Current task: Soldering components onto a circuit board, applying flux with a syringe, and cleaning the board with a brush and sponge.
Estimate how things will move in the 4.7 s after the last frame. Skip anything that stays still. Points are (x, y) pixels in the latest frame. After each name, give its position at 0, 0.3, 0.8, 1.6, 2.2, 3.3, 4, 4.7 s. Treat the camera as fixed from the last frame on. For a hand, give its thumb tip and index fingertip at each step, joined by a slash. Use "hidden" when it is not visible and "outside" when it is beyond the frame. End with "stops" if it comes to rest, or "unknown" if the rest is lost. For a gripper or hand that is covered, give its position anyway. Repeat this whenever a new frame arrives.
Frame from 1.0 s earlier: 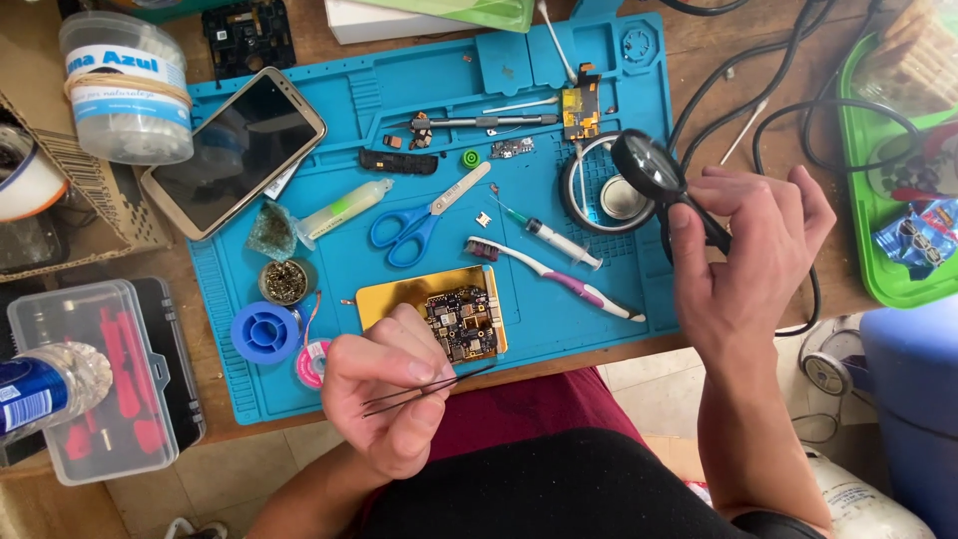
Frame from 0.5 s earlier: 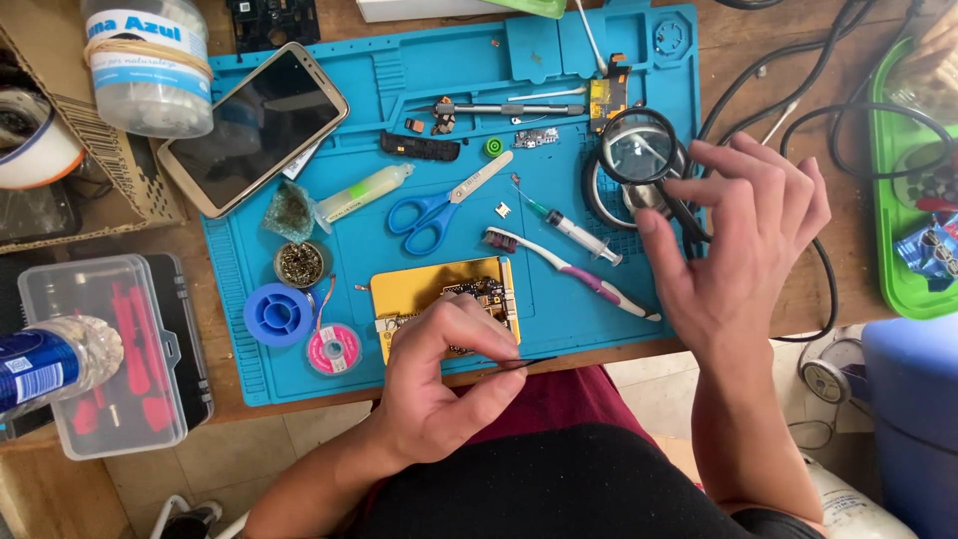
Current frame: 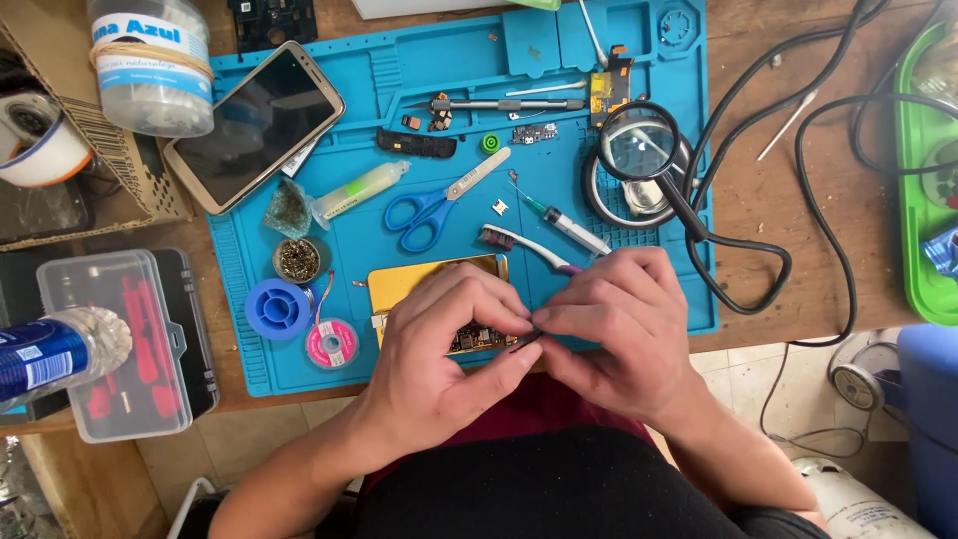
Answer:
black curved tweezers: (524, 341) (631, 289) (654, 275) (626, 277) (569, 303) (566, 331) (539, 369) (538, 418)
small metal USB connector: (500, 207) (500, 207) (516, 234) (551, 295) (519, 326) (507, 332) (493, 343) (492, 370)
left hand: (540, 344)/(518, 333) (495, 242)/(489, 215) (475, 189)/(480, 196) (546, 294)/(532, 299) (507, 326)/(490, 332) (504, 318)/(488, 322) (477, 329)/(480, 324) (449, 355)/(473, 354)
right hand: (535, 344)/(543, 320) (624, 293)/(633, 276) (643, 290)/(644, 265) (623, 300)/(604, 277) (535, 329)/(534, 320) (522, 336)/(527, 319) (512, 357)/(509, 326) (513, 368)/(511, 351)

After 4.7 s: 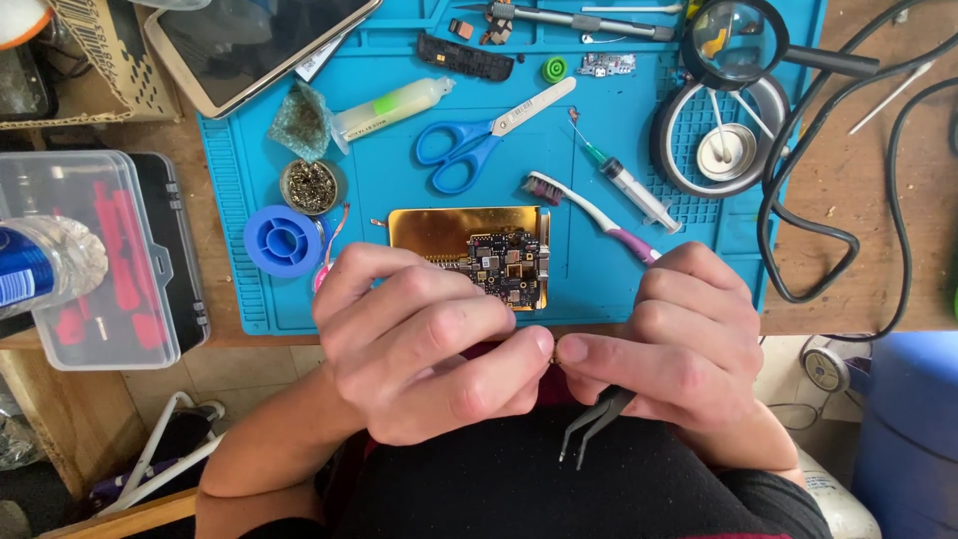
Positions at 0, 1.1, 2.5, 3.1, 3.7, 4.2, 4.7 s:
black curved tweezers: (599, 413) (616, 358) (576, 325) (571, 328) (571, 331) (574, 336) (580, 349)
small metal USB connector: (555, 356) (549, 368) hidden (517, 363) (515, 362) (514, 362) (517, 372)
left hand: (521, 342)/(542, 339) (529, 357)/(533, 376) (504, 342)/(512, 330) (502, 361)/(514, 331) (492, 353)/(518, 337) (479, 360)/(510, 374) (470, 361)/(502, 382)
right hand: (572, 353)/(573, 333) (581, 392)/(570, 338) (536, 348)/(540, 340) (537, 355)/(539, 351) (537, 360)/(537, 353) (535, 374)/(523, 342) (533, 381)/(527, 356)

